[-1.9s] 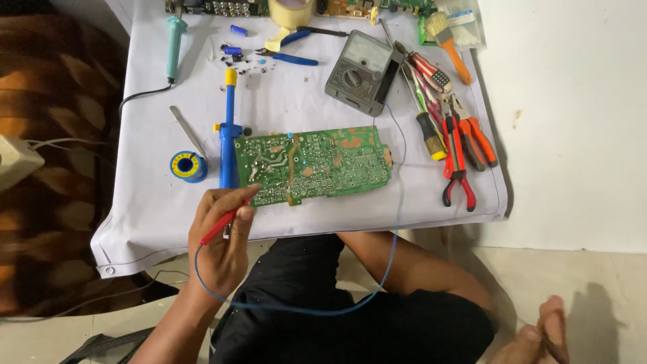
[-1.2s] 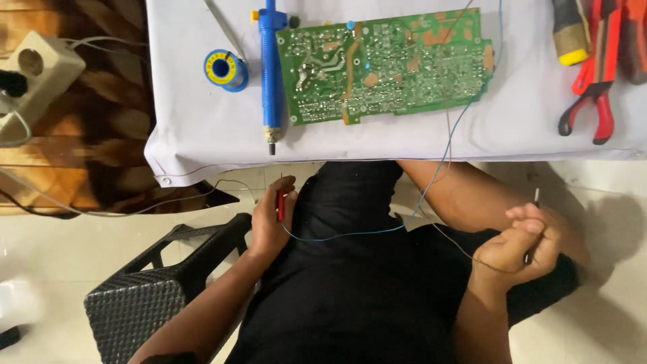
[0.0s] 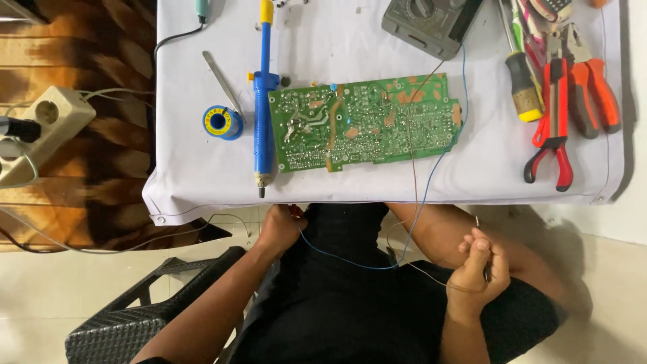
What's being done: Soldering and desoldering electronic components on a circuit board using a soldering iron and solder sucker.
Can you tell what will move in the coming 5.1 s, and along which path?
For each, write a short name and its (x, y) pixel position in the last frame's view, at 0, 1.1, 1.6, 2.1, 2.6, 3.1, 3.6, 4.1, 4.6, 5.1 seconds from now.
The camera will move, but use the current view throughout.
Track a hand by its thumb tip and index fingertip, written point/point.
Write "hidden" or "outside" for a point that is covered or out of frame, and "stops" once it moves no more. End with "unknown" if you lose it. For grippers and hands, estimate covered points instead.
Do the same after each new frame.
red multimeter probe: (295, 212) (303, 213) (308, 209) (312, 213) (308, 211) (310, 220) (303, 224) (291, 222) (275, 213) (275, 224)
left hand: (305, 223)/(301, 218) (306, 220)/(304, 221) (308, 217)/(309, 218) (316, 219)/(306, 208) (314, 219)/(310, 216) (312, 226)/(314, 204) (300, 229)/(306, 221) (286, 224)/(282, 227) (280, 215)/(287, 212) (296, 228)/(285, 214)

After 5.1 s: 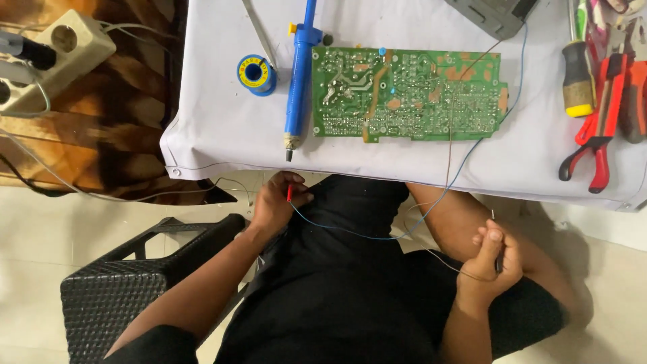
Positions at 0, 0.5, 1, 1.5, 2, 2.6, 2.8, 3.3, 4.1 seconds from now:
red multimeter probe: (290, 192) (288, 196) (281, 196) (276, 201) (277, 202) (281, 202) stops
black multimeter probe: (496, 249) (483, 255) (324, 195) (318, 195) (317, 196) (320, 196) stops
left hand: (312, 199)/(301, 184) (310, 196)/(301, 190) (305, 195)/(296, 187) (299, 195)/(290, 190) (303, 196)/(293, 190) stops
right hand: (498, 232)/(491, 223) (484, 241)/(470, 226) (313, 189)/(312, 186) (305, 191)/(306, 189) stops

